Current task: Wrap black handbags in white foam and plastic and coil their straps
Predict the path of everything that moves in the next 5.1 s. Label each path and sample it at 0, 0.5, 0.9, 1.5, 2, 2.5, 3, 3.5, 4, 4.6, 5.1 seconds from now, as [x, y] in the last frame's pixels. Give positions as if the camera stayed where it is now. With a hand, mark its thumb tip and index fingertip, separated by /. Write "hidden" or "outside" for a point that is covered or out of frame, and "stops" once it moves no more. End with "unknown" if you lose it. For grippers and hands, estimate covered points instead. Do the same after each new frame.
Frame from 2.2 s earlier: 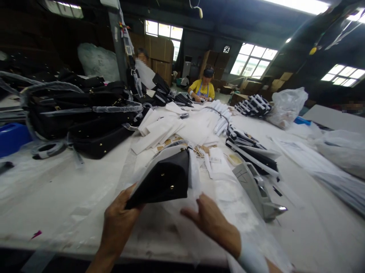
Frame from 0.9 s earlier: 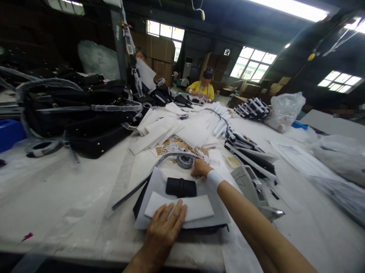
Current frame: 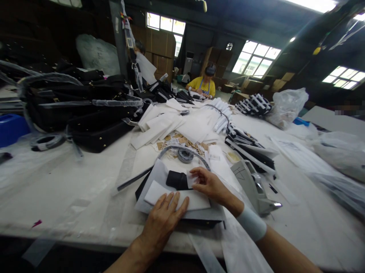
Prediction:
translucent plastic strip: [192, 180] [195, 190] [195, 196] [205, 232] [207, 255] [210, 203] [202, 198] [201, 200] [204, 199] [204, 198] [204, 232]
left hand: [178, 210]/[187, 199] [185, 215]/[190, 202] [187, 214]/[194, 201] [182, 199]/[195, 187] [192, 216]/[205, 206] [195, 219]/[206, 207] [196, 220]/[207, 208] [196, 218]/[204, 207] [195, 218]/[204, 209] [195, 219]/[202, 210] [194, 219]/[202, 212]
right hand: [194, 187]/[190, 174] [197, 205]/[194, 208] [203, 226]/[198, 224] [218, 251]/[212, 251] outside [216, 216]/[207, 211] [200, 177]/[197, 168] [191, 186]/[192, 172] [203, 209]/[203, 185] [207, 216]/[206, 196] [210, 253]/[201, 250]

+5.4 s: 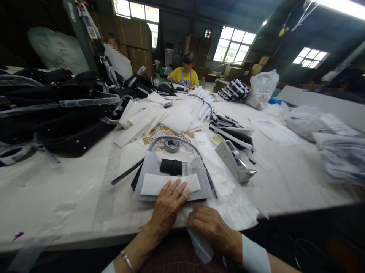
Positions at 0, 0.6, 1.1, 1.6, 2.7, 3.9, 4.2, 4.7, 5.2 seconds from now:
translucent plastic strip: [192, 212] [188, 182] [188, 174] stops
left hand: [185, 199]/[191, 191] [186, 189]/[187, 190] [186, 185]/[186, 181] [188, 189]/[191, 183] [184, 190]/[191, 182] [185, 189]/[190, 184] [186, 188]/[190, 183] [184, 190]/[187, 187] [161, 199]/[170, 186]
right hand: [193, 225]/[190, 231] [190, 183]/[192, 189] [188, 172]/[189, 174] [189, 166]/[192, 168] [259, 174]/[262, 181] [184, 165]/[177, 154] [184, 163]/[184, 164] [181, 183]/[175, 176] [182, 197]/[179, 175]

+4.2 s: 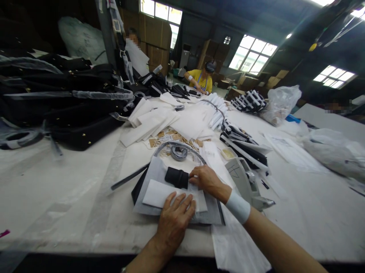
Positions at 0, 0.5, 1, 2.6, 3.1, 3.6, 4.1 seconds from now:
left hand: [192, 208]/[196, 203] [190, 211]/[193, 207] [162, 216]/[174, 203] unknown
right hand: [192, 176]/[191, 177] [186, 201]/[181, 190] [186, 218]/[185, 190] [165, 206]/[167, 195] unknown

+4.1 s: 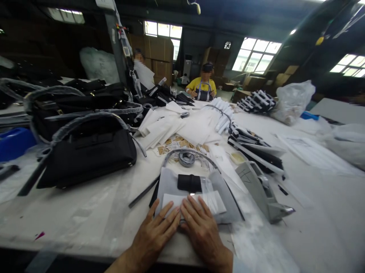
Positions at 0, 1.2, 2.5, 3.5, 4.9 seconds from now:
black handbag covered with white foam: [190, 197] [190, 197] [192, 188] [175, 168] [185, 197]
translucent plastic strip: [210, 196] [210, 196] [210, 196] [179, 169] [207, 198]
left hand: [172, 228]/[182, 218] [169, 223]/[180, 215] [171, 203]/[180, 196] [153, 190]/[150, 182] [166, 211]/[175, 206]
right hand: [183, 222]/[178, 208] [203, 190]/[200, 190] [184, 205]/[180, 194] [195, 183]/[194, 176] [206, 233]/[205, 238]

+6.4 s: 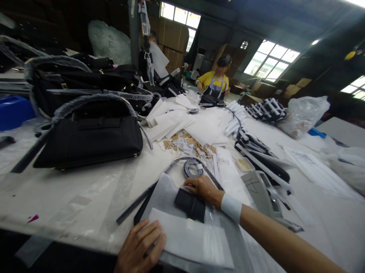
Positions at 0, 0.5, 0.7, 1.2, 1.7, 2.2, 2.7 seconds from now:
black handbag covered with white foam: [187, 226] [202, 202] [202, 205] [207, 205] [209, 204] [211, 200] [210, 198]
translucent plastic strip: [183, 184] [190, 165] [193, 168] [191, 201] [192, 216] stops
left hand: [152, 253]/[166, 241] [183, 219]/[193, 211] [184, 223]/[193, 215] [182, 217]/[186, 208] [183, 216]/[195, 211] [191, 213]/[200, 209] [186, 209]/[197, 206]
right hand: [188, 188]/[183, 186] [193, 165]/[186, 160] [194, 170]/[190, 167] [195, 219]/[187, 205] [207, 270]/[196, 253] outside/[190, 261] [190, 271]/outside

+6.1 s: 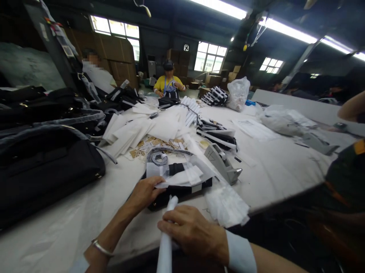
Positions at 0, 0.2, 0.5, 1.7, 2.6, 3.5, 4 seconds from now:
translucent plastic strip: [163, 176] [164, 175] [167, 178] [170, 181] [171, 183] [163, 200] [162, 194]
white foam roll: [167, 237] [167, 235] [171, 232] [170, 210] [177, 200] [196, 189] hidden
left hand: [163, 187]/[166, 184] [164, 188]/[166, 184] [163, 190]/[168, 186] [168, 190]/[173, 188] [171, 196]/[172, 191] [153, 201]/[165, 190] [157, 203]/[165, 192]
right hand: [169, 230]/[160, 225] [171, 217]/[164, 214] [177, 211]/[171, 208] [178, 190]/[178, 202] [179, 194]/[182, 200] [174, 244]/[163, 227] [164, 234]/[164, 242]

